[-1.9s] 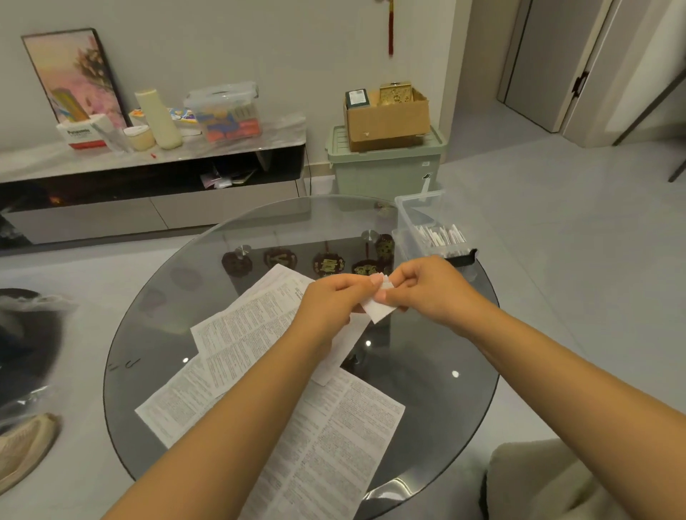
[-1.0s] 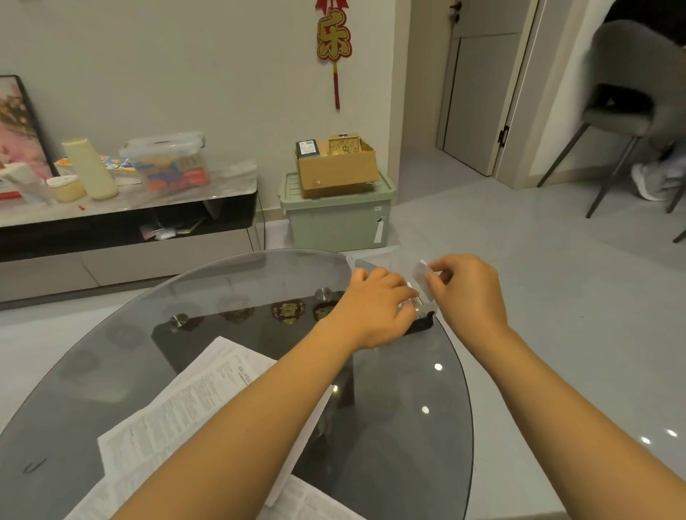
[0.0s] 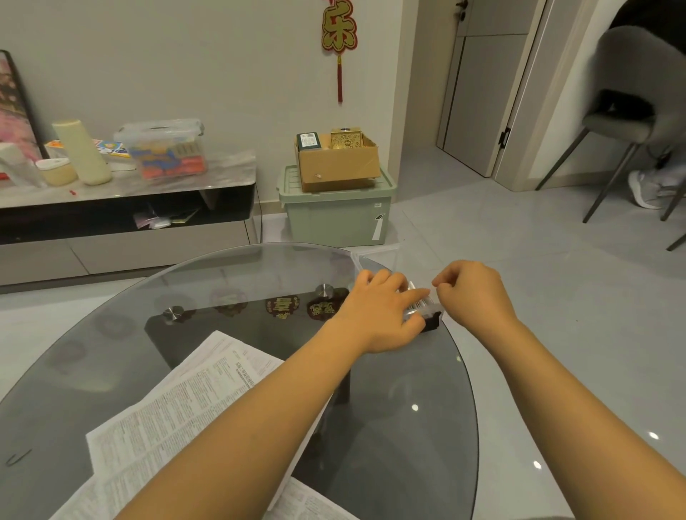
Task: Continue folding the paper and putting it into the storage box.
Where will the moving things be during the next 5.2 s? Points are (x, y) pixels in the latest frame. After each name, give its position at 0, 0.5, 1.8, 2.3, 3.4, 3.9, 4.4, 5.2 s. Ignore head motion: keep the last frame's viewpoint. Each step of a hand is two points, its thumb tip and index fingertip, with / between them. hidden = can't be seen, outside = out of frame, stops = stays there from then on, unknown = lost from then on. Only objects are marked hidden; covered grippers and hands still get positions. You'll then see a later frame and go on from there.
white printed leaflet: (171, 416) (171, 416) (215, 390) (250, 416) (272, 420) (267, 413) (266, 417) (280, 432)
left hand: (420, 308)/(427, 283) (420, 313)/(415, 280) (237, 419)/(249, 412) (290, 478)/(289, 475) (246, 480)/(228, 397) (246, 480)/(261, 435) (256, 492)/(259, 447) (279, 467)/(247, 387)
right hand: (450, 286)/(435, 283) (451, 289)/(431, 281) (282, 424)/(268, 385) (280, 455)/(296, 455) (300, 439)/(302, 344) (246, 490)/(240, 455) (253, 462)/(259, 455) (282, 477)/(311, 471)

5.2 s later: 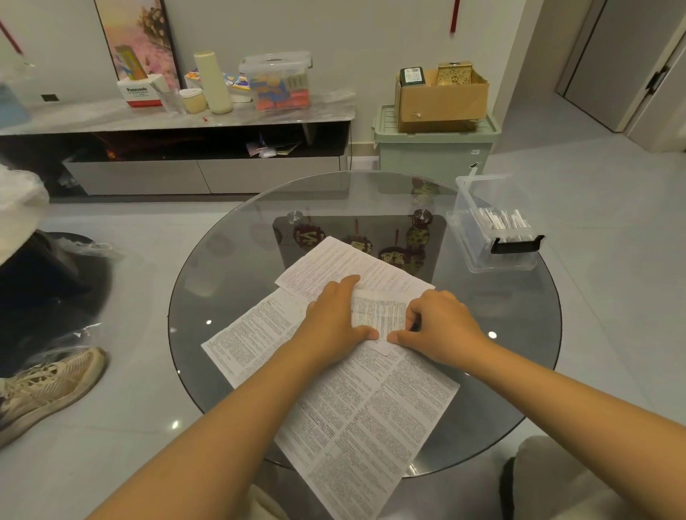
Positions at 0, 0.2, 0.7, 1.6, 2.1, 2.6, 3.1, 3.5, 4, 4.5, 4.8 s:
white printed leaflet: (375, 315) (372, 315) (388, 329) (378, 322) (375, 320) (394, 308) (478, 301) (509, 288) (500, 284) stops
left hand: (380, 328)/(359, 270) (362, 331)/(345, 271) (398, 353)/(393, 314) (367, 320)/(364, 312) (370, 331)/(357, 304) (386, 310)/(374, 286) (409, 298)/(405, 284) (408, 298)/(411, 288) stops
right hand: (384, 333)/(408, 332) (388, 332)/(407, 338) (396, 330)/(396, 345) (381, 319)/(387, 314) (385, 322)/(379, 285) (402, 301)/(403, 283) (490, 303)/(481, 300) (499, 290)/(516, 290) (493, 284)/(496, 277) (490, 289)/(494, 279) (493, 294)/(496, 261)

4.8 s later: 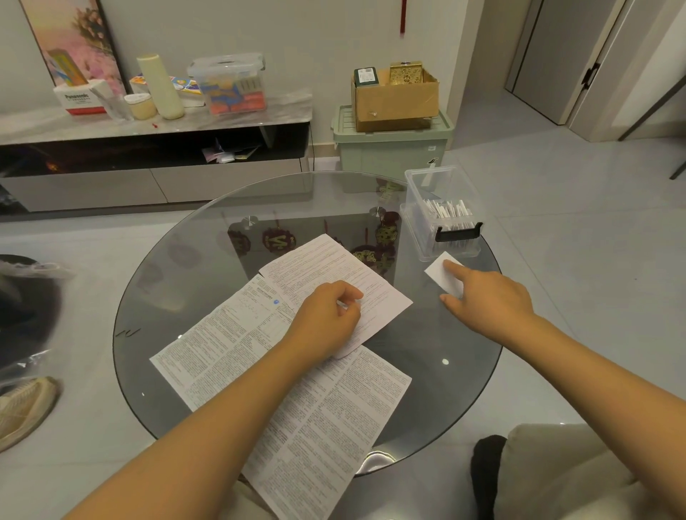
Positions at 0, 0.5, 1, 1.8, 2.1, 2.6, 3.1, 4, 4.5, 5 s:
pale pink printed leaflet: (332, 278) (336, 285) (365, 312) (369, 319) (370, 321) (365, 310) (361, 315) (364, 317) stops
left hand: (358, 297)/(361, 288) (368, 333)/(361, 293) (354, 311)/(343, 330) (361, 352)/(377, 331) (348, 353)/(367, 323) (359, 340)/(366, 327) (335, 338)/(355, 324) (339, 322)/(342, 287) (386, 350)/(378, 315) (382, 359)/(381, 317)
right hand: (443, 284)/(445, 252) (412, 296)/(407, 270) (392, 315)/(395, 307) (379, 328)/(384, 270) (392, 335)/(378, 289) (370, 335)/(366, 327) (396, 316)/(391, 316) (388, 328)/(383, 285) (387, 340)/(378, 330) (398, 355)/(405, 355)

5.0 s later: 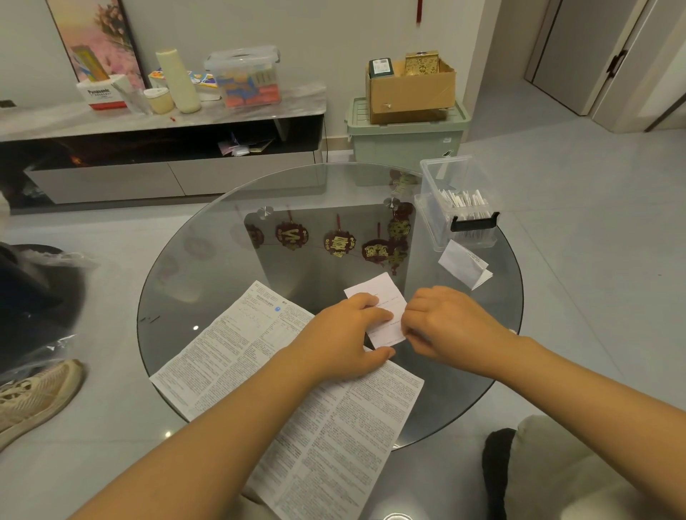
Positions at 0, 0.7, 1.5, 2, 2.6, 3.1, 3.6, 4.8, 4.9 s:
pale pink printed leaflet: (382, 307) (383, 297) (375, 299) (381, 295) (409, 270) (414, 286) stops
large white printed leaflet: (300, 405) (300, 405) (300, 405) (300, 405) (300, 405) (299, 402) (294, 365) (303, 340) (300, 335)
left hand: (396, 346)/(395, 305) (375, 301)/(371, 321) (364, 298)/(368, 285) (375, 302)/(377, 291) (347, 297)/(358, 292) (341, 364)/(315, 342) (330, 348)/(343, 293) (295, 328)/(282, 347) (295, 328)/(279, 344)
right hand: (412, 342)/(419, 343) (395, 313)/(388, 294) (390, 295)/(375, 276) (382, 300)/(378, 301) (419, 283)/(427, 284) (370, 327)/(368, 324) (346, 390)/(331, 328) (338, 317)/(348, 307) (340, 320)/(348, 301)

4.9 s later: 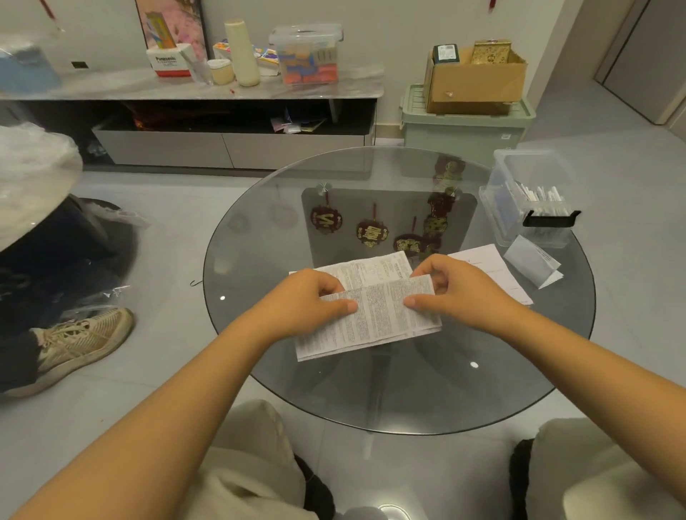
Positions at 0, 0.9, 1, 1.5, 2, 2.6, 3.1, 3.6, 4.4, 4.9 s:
large white printed leaflet: (367, 308) (366, 282) (367, 284) (370, 282) (371, 288) (382, 299) (384, 295) (378, 294) (364, 296) (367, 292)
left hand: (358, 301)/(341, 315) (357, 302)/(351, 321) (355, 293)/(338, 315) (351, 278)/(358, 239) (348, 298)/(359, 267) (381, 315)/(391, 301) (402, 324)/(400, 319) (360, 315)/(359, 304) (364, 316)/(366, 282) (364, 305)/(351, 318)
right hand: (402, 300)/(411, 283) (387, 324)/(390, 298) (390, 311)/(397, 300) (396, 281)/(411, 243) (399, 289)/(390, 263) (427, 347)/(443, 349) (417, 323)/(426, 332) (398, 319)/(399, 293) (380, 309)/(366, 284) (384, 313)/(377, 303)

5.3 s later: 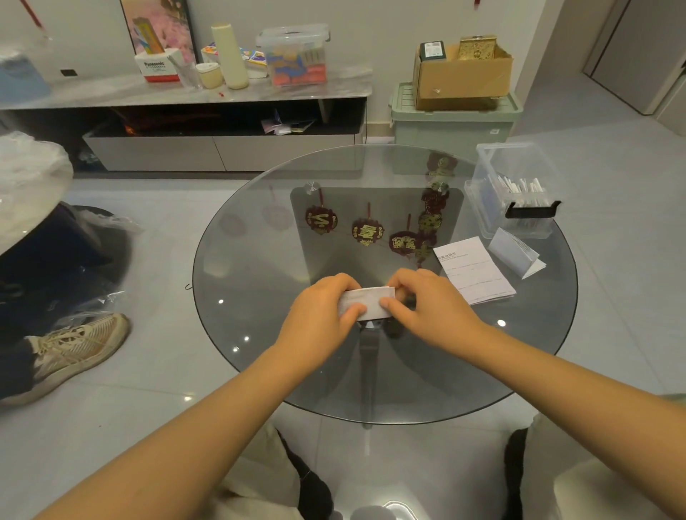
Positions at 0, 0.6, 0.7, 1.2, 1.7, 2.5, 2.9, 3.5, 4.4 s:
white printed leaflet: (516, 253) (516, 253) (516, 253) (516, 253) (516, 253) (516, 253) (516, 253) (516, 253) (500, 258)
pale pink printed leaflet: (474, 270) (474, 270) (474, 270) (474, 270) (476, 259) (462, 260) (461, 288) (462, 287) (467, 265)
large white printed leaflet: (368, 302) (362, 309) (365, 309) (429, 285) (494, 266) (486, 251) (456, 277) (459, 280) (465, 267)
left hand: (362, 301)/(360, 291) (355, 313)/(353, 294) (366, 328)/(360, 295) (421, 283)/(424, 287) (477, 299)/(463, 279) (451, 263)/(448, 238) (449, 285)/(461, 244) (452, 289)/(448, 287) (445, 261)/(445, 269)
right hand: (381, 297)/(386, 295) (377, 326)/(376, 310) (378, 322)/(388, 319) (444, 288)/(444, 292) (520, 263)/(514, 259) (503, 248)/(493, 247) (472, 280)/(460, 272) (463, 301)/(473, 294) (497, 262)/(508, 263)

